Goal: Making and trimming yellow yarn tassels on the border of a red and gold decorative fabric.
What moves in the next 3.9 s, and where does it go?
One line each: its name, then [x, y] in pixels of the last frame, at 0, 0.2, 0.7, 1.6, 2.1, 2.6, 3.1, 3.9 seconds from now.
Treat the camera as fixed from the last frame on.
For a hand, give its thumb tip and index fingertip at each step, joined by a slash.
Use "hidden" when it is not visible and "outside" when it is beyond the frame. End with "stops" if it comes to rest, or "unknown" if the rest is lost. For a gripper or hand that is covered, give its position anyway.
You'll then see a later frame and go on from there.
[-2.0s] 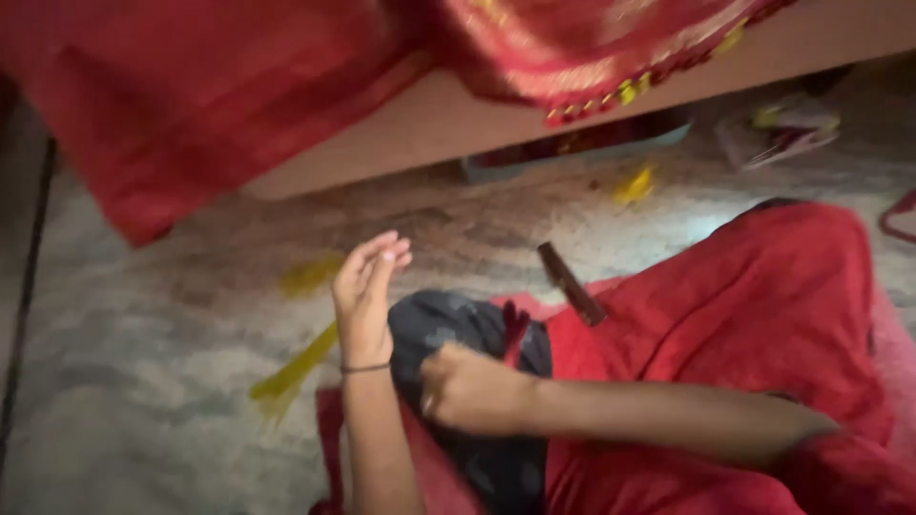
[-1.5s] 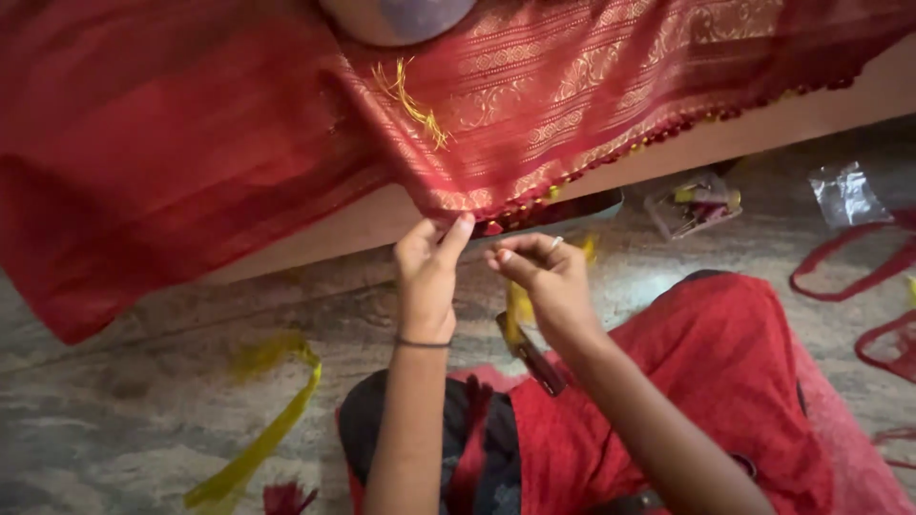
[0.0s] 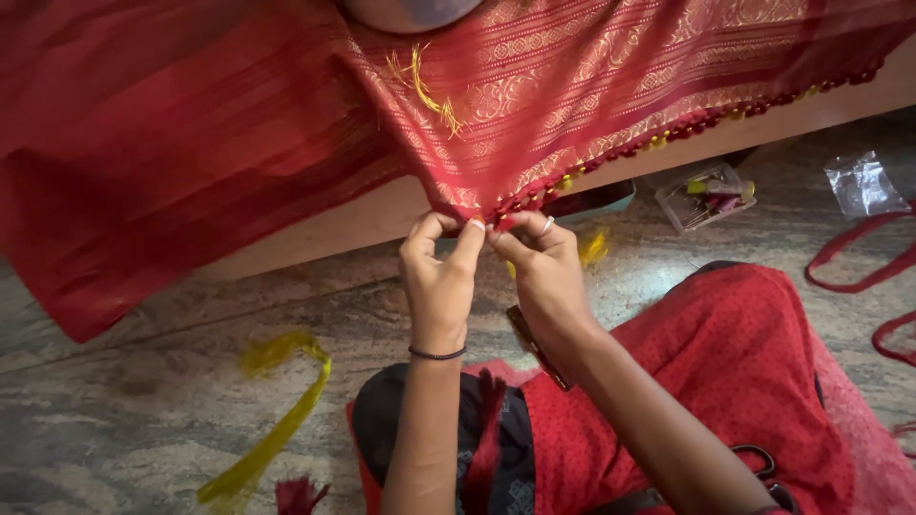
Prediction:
red and gold fabric: [437, 100] [434, 94] [439, 97] [437, 96] [436, 96] [433, 97] [431, 99] [417, 107]
yellow yarn tassel bundle: hidden [496, 289] [494, 283] [510, 260] [506, 259] [502, 258] [494, 244] [490, 205]
metal needle: hidden [486, 222] [489, 233] hidden hidden hidden [492, 151] [507, 121]
left hand: [476, 221]/[473, 233] [465, 216]/[471, 229] [476, 217]/[480, 224] [477, 179]/[484, 210] [469, 217]/[460, 219] [501, 205]/[513, 189] [482, 206]/[502, 199] [485, 234]/[468, 198]
right hand: [493, 233]/[491, 228] [491, 243]/[484, 240] [494, 248]/[488, 242] [496, 224]/[487, 211] [504, 218]/[504, 203] [512, 177]/[507, 172] [500, 155]/[495, 156] [518, 118]/[516, 112]

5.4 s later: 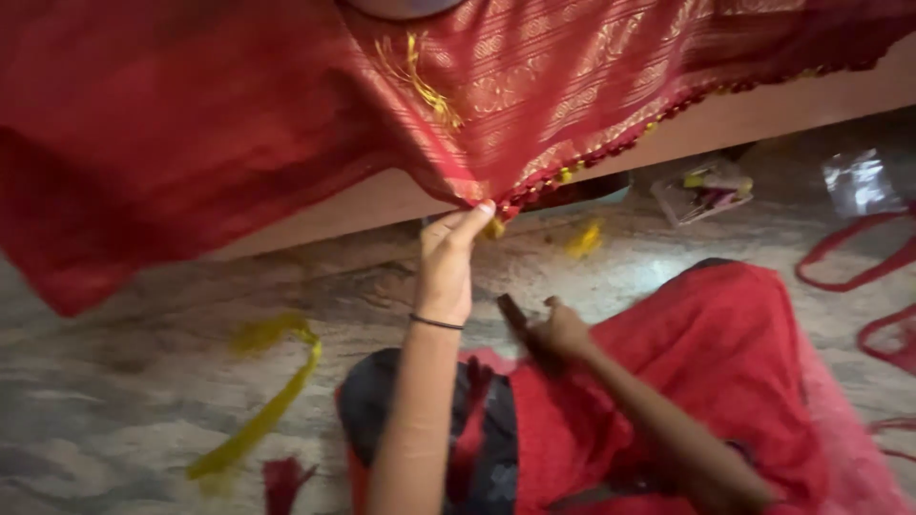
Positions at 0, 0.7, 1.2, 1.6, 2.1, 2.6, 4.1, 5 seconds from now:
brown comb: [527, 330] [545, 292] [692, 169] [673, 189] [623, 192] [587, 216] [547, 346] [547, 346]
left hand: [483, 204]/[495, 213] [481, 205]/[497, 207] [481, 199]/[497, 204] [479, 199]/[491, 202] [481, 198]/[494, 200] [499, 204]/[496, 222] [505, 232]/[514, 230] [502, 236]/[506, 237]
right hand: [532, 321]/[549, 300] [541, 307]/[537, 291] [536, 248]/[512, 226] [550, 239]/[511, 217] [565, 247]/[525, 225] [548, 204]/[543, 213] [521, 254]/[512, 242] [522, 149]/[521, 137]

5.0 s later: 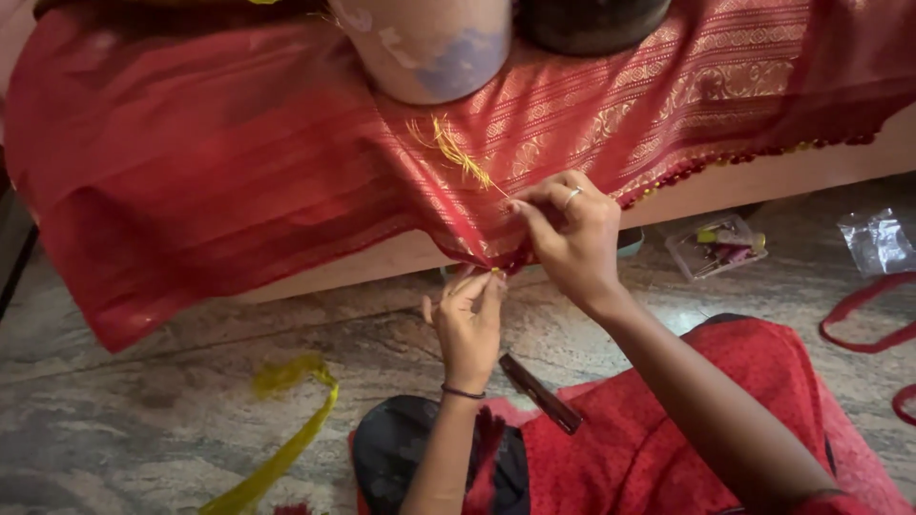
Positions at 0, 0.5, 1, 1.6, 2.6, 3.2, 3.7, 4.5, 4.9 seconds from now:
red and gold fabric: [447, 150] [446, 150] [446, 145] [444, 158] [438, 154] [454, 153] [455, 155] [458, 162] [461, 163]
single gold thread: [497, 187] hidden hidden hidden hidden [544, 211] hidden hidden [520, 279]
left hand: [500, 281]/[505, 282] [501, 275]/[502, 273] [504, 265]/[503, 268] [504, 273]/[501, 273] [495, 267]/[494, 261] [502, 275]/[516, 274] [512, 278]/[522, 285] [511, 287]/[509, 279] [510, 286]/[522, 285]

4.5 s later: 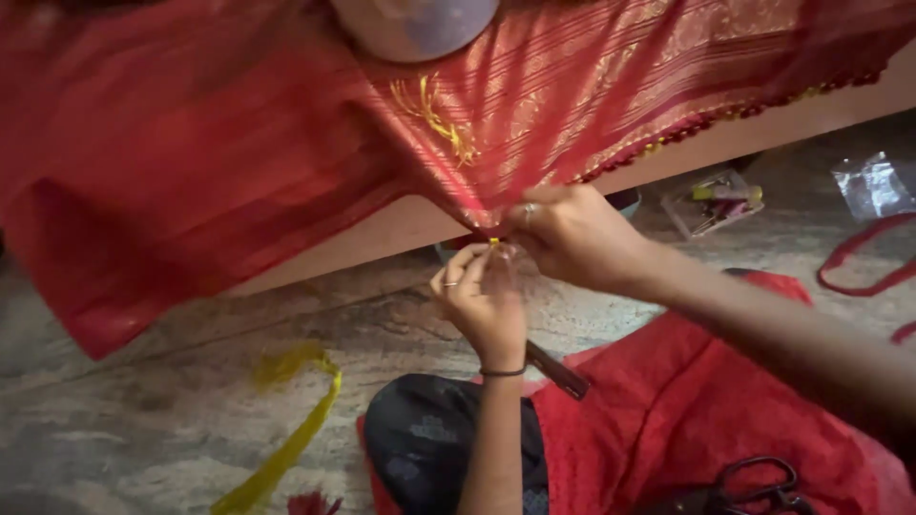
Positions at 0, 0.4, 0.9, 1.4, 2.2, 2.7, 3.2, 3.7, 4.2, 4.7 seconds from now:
right hand: [511, 248]/[499, 235] [518, 254]/[511, 238] [450, 233]/[453, 228] [506, 257]/[498, 245] [506, 245]/[498, 232] [512, 273]/[497, 259] [524, 255]/[516, 241] [507, 262]/[496, 236] [504, 288]/[486, 274] [512, 210]/[506, 207]

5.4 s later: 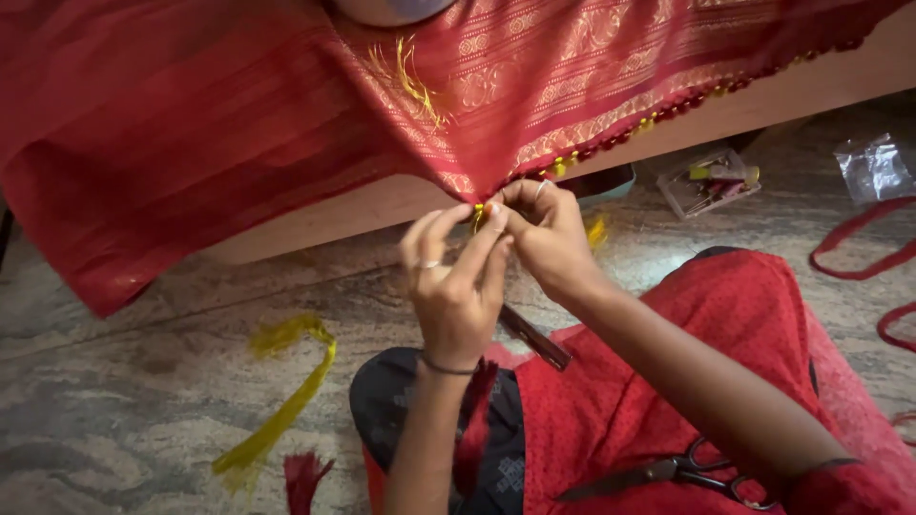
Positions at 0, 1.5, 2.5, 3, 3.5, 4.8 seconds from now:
left hand: [493, 238]/[483, 233] [485, 224]/[477, 219] [485, 215]/[485, 216] [469, 209]/[460, 206] [471, 204]/[469, 202] [456, 209]/[467, 184]
right hand: [492, 206]/[491, 211] [500, 228]/[496, 210] [509, 213]/[511, 213] [485, 206]/[479, 191] [491, 219]/[490, 206] [570, 297]/[570, 281]

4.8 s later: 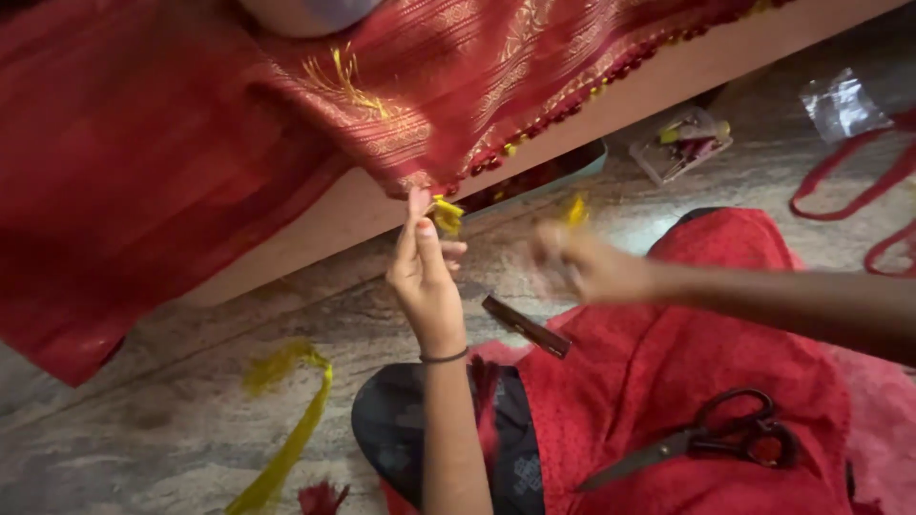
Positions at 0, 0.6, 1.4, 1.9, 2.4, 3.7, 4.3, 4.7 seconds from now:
red and gold fabric: [358, 93] [354, 102] [341, 122] [334, 119] [358, 116] [354, 128] [351, 114] [351, 114]
yellow yarn tassel bundle: [447, 215] [446, 221] [417, 228] [427, 224] [443, 238] [447, 246] [435, 216] [435, 216]
black-handled scissors: [694, 441] [693, 435] [577, 318] [571, 307] [611, 246] [575, 228] [605, 243] [683, 459]
left hand: [417, 221]/[425, 194] [436, 217]/[430, 226] [403, 245]/[407, 247] [407, 243]/[412, 247] [433, 217]/[446, 223] [443, 248]/[461, 246] [443, 246]/[455, 240] [442, 262]/[455, 256]
right hand: [549, 290]/[546, 274] [757, 451]/[730, 428] [633, 343]/[636, 353] [605, 343]/[623, 343] [646, 297]/[658, 282] [625, 264]/[615, 222] [636, 280]/[657, 263] [729, 456]/[724, 438]

